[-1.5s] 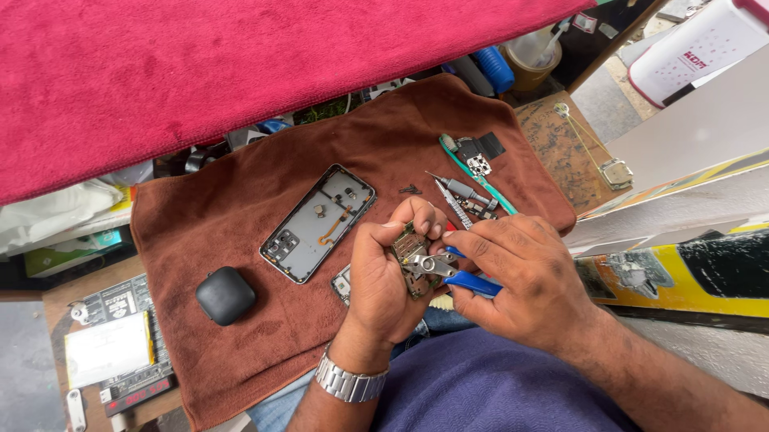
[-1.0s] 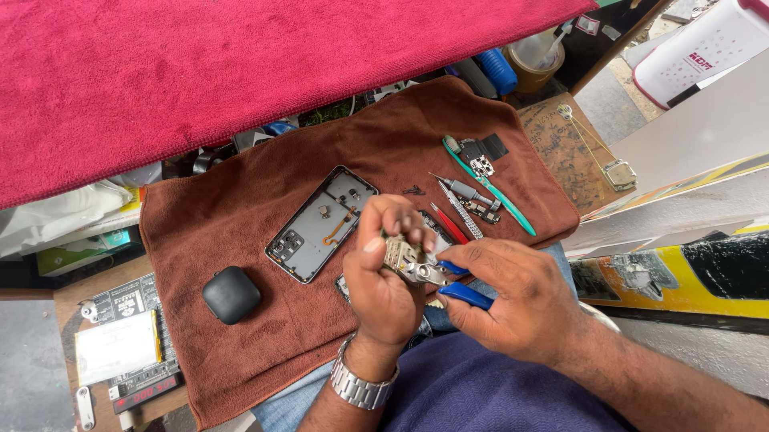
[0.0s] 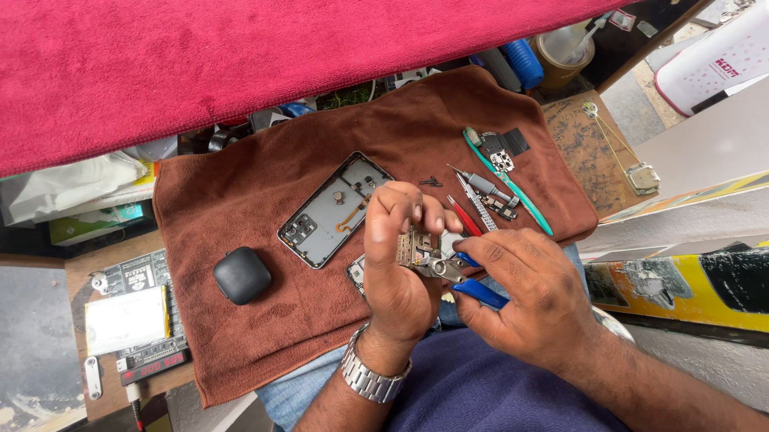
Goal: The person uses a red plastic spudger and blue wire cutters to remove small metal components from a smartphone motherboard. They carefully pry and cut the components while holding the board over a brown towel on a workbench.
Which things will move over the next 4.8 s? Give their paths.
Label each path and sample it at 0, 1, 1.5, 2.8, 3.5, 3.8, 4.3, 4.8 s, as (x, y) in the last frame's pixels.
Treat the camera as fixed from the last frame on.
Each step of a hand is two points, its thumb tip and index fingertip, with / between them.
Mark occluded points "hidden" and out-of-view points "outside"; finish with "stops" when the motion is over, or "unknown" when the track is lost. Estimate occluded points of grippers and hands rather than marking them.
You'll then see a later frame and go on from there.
green smartphone motherboard: (416, 250) (434, 279) (426, 270) (411, 249) (411, 244) (412, 246) (420, 242) (397, 242)
blue-handled wire cutters: (463, 276) (474, 292) (471, 296) (470, 271) (472, 268) (468, 269) (479, 253) (470, 260)
left hand: (384, 221)/(408, 228) (431, 245)/(428, 252) (421, 235)/(424, 244) (378, 232)/(403, 226) (372, 220)/(398, 221) (377, 223)/(400, 222) (402, 204)/(417, 221) (336, 199)/(379, 219)
right hand: (462, 297)/(461, 245) (481, 315)/(458, 301) (486, 296)/(461, 319) (466, 295)/(467, 243) (469, 288)/(470, 233) (463, 292)/(469, 239) (478, 268)/(481, 221) (457, 284)/(462, 229)

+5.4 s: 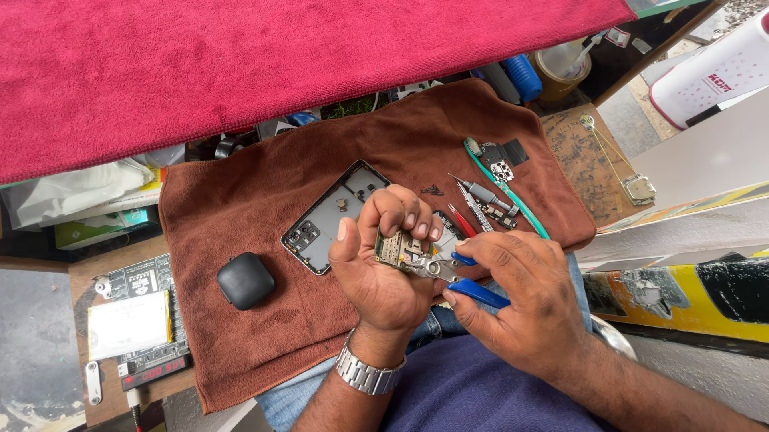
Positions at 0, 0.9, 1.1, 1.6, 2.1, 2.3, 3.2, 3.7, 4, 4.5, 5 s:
green smartphone motherboard: (404, 252) (407, 252) (406, 253) (404, 259) (403, 259) (404, 259) (406, 256) (408, 267) (410, 272) (413, 271) (397, 258)
left hand: (341, 217)/(388, 234) (350, 219)/(394, 239) (349, 218)/(394, 239) (340, 214)/(393, 251) (337, 214)/(393, 248) (340, 213)/(393, 249) (333, 219)/(391, 247) (400, 242)/(400, 257) (403, 243)/(405, 261) (403, 239)/(407, 257) (371, 221)/(382, 240)
right hand: (448, 299)/(462, 248) (445, 296)/(460, 250) (446, 297)/(460, 251) (451, 306)/(459, 260) (448, 304)/(459, 255) (448, 305)/(456, 255) (446, 302)/(455, 253) (455, 305)/(452, 268) (464, 300)/(451, 281) (469, 294)/(454, 279) (465, 303)/(470, 246)

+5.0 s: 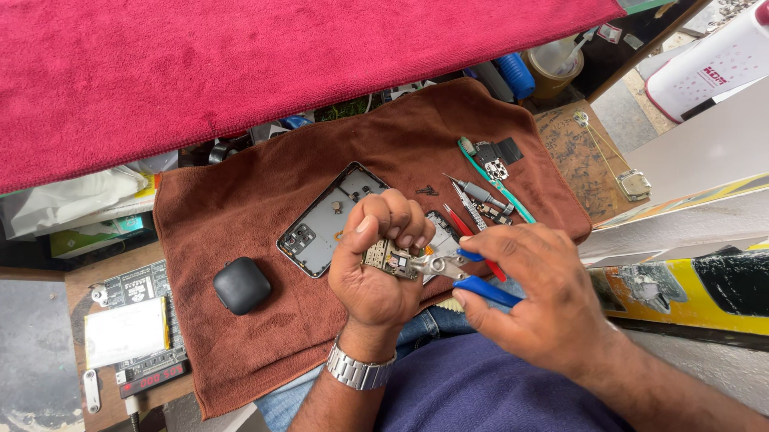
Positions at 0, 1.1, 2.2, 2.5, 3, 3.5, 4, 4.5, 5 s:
green smartphone motherboard: (392, 258) (399, 255) (402, 215) (418, 221) (423, 230) (427, 231) (433, 225) (435, 224) (439, 223)
blue-handled wire cutters: (467, 272) (455, 279) (481, 261) (476, 270) (478, 264) (465, 274) (462, 275) (464, 276) (474, 283)
left hand: (365, 221)/(376, 240) (381, 234)/(388, 248) (385, 236)/(396, 174) (408, 257)/(424, 191) (421, 271)/(442, 211) (425, 268)/(438, 227) (410, 237)/(424, 233) (418, 242)/(431, 238) (423, 244)/(444, 245)
right hand: (461, 301)/(465, 244) (449, 302)/(456, 248) (470, 289)/(484, 231) (466, 296)/(478, 236) (476, 288)/(465, 244) (487, 286)/(448, 264) (484, 286)/(448, 271) (486, 284)/(449, 276) (452, 310)/(440, 293)

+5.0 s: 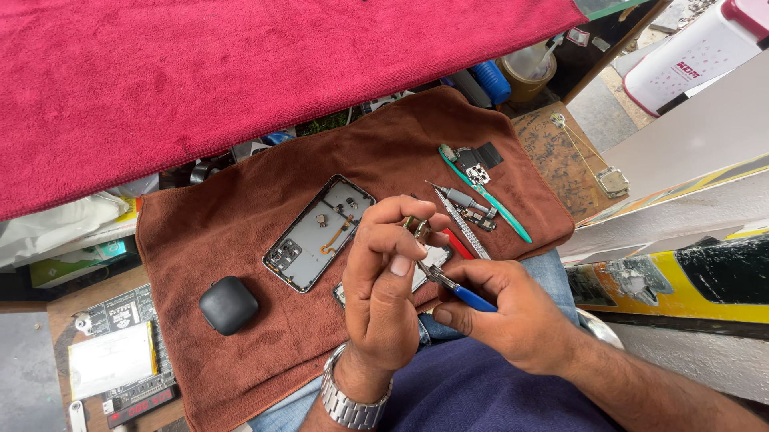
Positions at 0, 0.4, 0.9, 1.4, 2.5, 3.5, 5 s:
green smartphone motherboard: (415, 233) (419, 236) (423, 235) (426, 236) (392, 255) (402, 254) (420, 255)
blue-handled wire cutters: (457, 289) (454, 295) (454, 290) (459, 292) (452, 302) (452, 292) (460, 269)
left hand: (399, 254)/(420, 254) (400, 258)/(421, 251) (406, 262)/(428, 259) (410, 262)/(431, 258) (337, 261)/(389, 235) (375, 263)/(416, 242) (394, 213)/(453, 201)
right hand: (436, 317)/(425, 300) (456, 315)/(426, 300) (450, 310)/(432, 309) (428, 326)/(430, 307) (474, 315)/(430, 301) (452, 311)/(438, 272) (449, 288)/(458, 247)

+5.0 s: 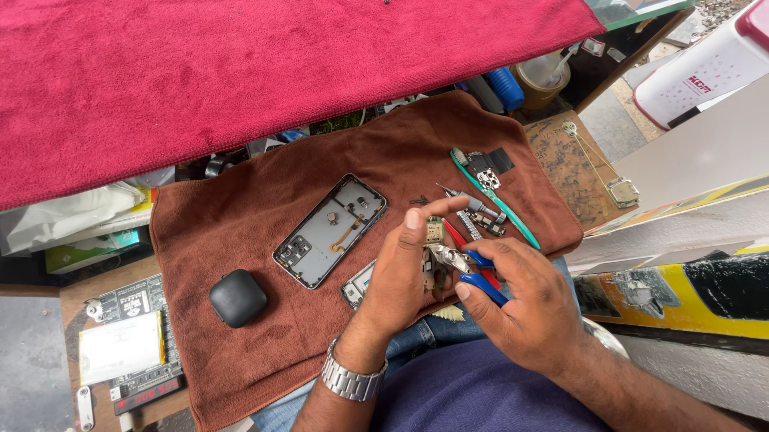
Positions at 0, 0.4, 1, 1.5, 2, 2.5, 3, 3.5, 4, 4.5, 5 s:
green smartphone motherboard: (433, 253) (429, 253) (429, 248) (434, 245) (430, 245) (416, 250) (612, 305) (422, 263) (413, 263) (414, 254) (408, 252)
blue-handled wire cutters: (471, 269) (473, 273) (470, 269) (469, 270) (468, 275) (471, 279) (655, 341) (475, 286) (458, 283) (508, 267) (484, 253)
left hand: (411, 210)/(467, 201) (400, 212)/(462, 199) (404, 220)/(450, 196) (416, 220)/(449, 193) (405, 225)/(437, 191) (397, 226)/(438, 227) (599, 257)/(623, 280) (372, 215)/(431, 235) (355, 228)/(427, 237) (386, 208)/(422, 225) (366, 208)/(408, 223)
right hand: (460, 287)/(470, 247) (464, 292)/(478, 236) (460, 292)/(473, 240) (462, 293)/(461, 250) (461, 295)/(459, 259) (475, 305)/(475, 262) (634, 357)/(652, 309) (466, 309)/(477, 255) (450, 306)/(462, 252) (469, 285)/(512, 243) (487, 260)/(470, 226)

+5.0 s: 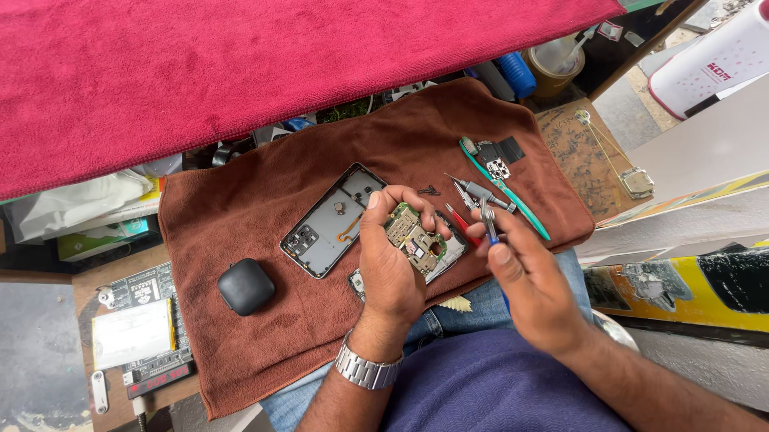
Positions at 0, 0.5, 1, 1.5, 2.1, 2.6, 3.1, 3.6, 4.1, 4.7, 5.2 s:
green smartphone motherboard: (416, 239) (411, 241) (425, 249) (431, 247) (427, 250) (427, 252) (428, 251) (432, 250) (432, 252) (434, 249) (427, 249)
blue-handled wire cutters: (493, 240) (483, 265) (470, 271) (471, 269) (468, 270) (468, 272) (472, 270) (473, 273) (475, 270) (479, 272) (470, 272)
left hand: (373, 194)/(415, 209) (366, 197)/(412, 212) (388, 204)/(432, 220) (397, 205)/(438, 220) (377, 212)/(437, 223) (372, 216)/(434, 222) (380, 220)/(440, 224) (393, 220)/(441, 221) (391, 217)/(440, 224) (392, 223)/(449, 226) (392, 215)/(443, 232)
right hand: (496, 247)/(479, 213) (474, 279)/(471, 241) (458, 290)/(472, 237) (461, 291)/(471, 236) (462, 289)/(469, 235) (463, 293)/(470, 242) (469, 290)/(471, 236) (471, 297)/(467, 253) (476, 296)/(467, 251) (473, 293)/(477, 241) (469, 296)/(465, 258)

